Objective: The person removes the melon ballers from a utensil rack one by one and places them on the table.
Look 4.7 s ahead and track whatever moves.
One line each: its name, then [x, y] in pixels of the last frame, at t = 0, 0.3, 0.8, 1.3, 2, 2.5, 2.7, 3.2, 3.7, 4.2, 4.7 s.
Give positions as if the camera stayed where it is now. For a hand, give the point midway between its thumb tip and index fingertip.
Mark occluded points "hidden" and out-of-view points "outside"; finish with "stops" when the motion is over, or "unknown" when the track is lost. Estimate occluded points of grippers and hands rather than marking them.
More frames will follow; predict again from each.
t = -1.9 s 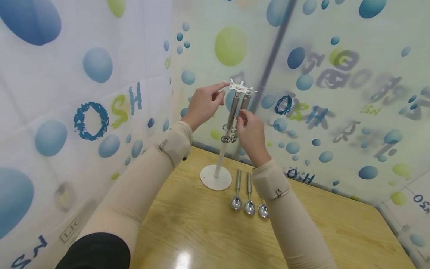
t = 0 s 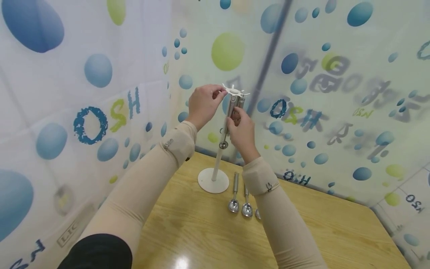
steel melon baller: [228, 122] [228, 123] [229, 124] [235, 127] [254, 143] [271, 159] [277, 168] [281, 186] [276, 200] [273, 202] [272, 202]
right hand: [226, 112] [226, 112] [227, 112] [233, 115] [252, 132] [270, 147] [277, 155] [280, 175] [274, 189] [271, 193] [269, 198]

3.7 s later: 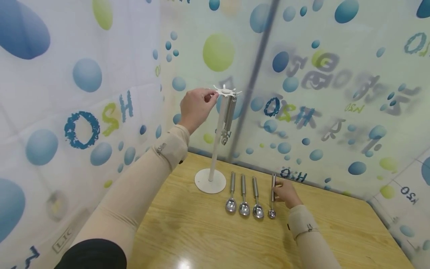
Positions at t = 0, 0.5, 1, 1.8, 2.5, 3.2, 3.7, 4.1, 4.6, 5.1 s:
right hand: [270, 187] [268, 190] [266, 196] [265, 191] [261, 163] [231, 113] stops

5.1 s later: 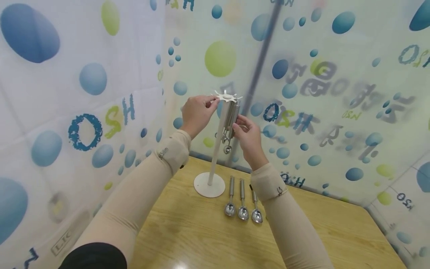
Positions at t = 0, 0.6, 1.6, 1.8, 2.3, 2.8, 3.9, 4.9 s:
steel melon baller: [232, 129] [242, 140] [266, 163] [270, 168] [285, 183] [286, 198] hidden [282, 205]
right hand: [231, 119] [241, 131] [265, 155] [270, 159] [283, 173] [285, 188] unknown

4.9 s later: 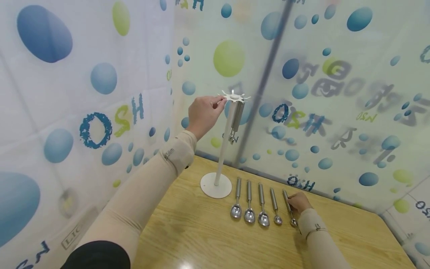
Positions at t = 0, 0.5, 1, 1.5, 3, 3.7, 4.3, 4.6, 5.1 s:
steel melon baller: hidden hidden hidden [239, 126] [238, 130] [236, 130] [240, 130] [245, 134] [258, 142]
right hand: [285, 200] [282, 178] [256, 146] [244, 122] [235, 120] [233, 118] [237, 119] [242, 122] [255, 131]

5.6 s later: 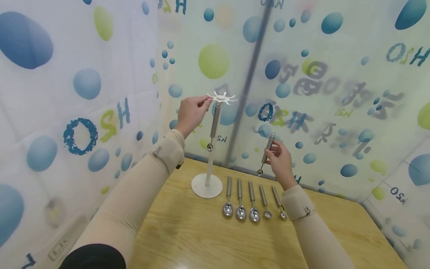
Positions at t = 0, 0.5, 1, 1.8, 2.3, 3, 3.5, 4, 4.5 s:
steel melon baller: [266, 155] [285, 174] [295, 190] [291, 204] [291, 203] hidden hidden [292, 202] [292, 202]
right hand: [264, 144] [284, 163] [293, 179] [287, 196] [287, 198] [268, 165] [229, 134] [211, 118] [210, 119]

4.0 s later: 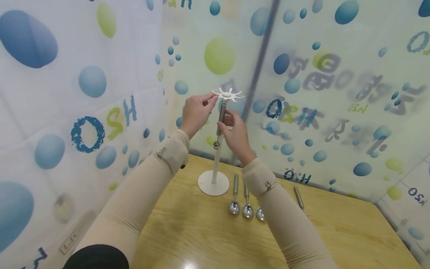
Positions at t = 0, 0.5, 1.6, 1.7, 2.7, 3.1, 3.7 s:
steel melon baller: [220, 125] [219, 126] [229, 133] [231, 134] [265, 158] [284, 164] [309, 174]
right hand: [217, 116] [216, 116] [226, 123] [228, 124] [262, 148] [284, 155] [309, 164]

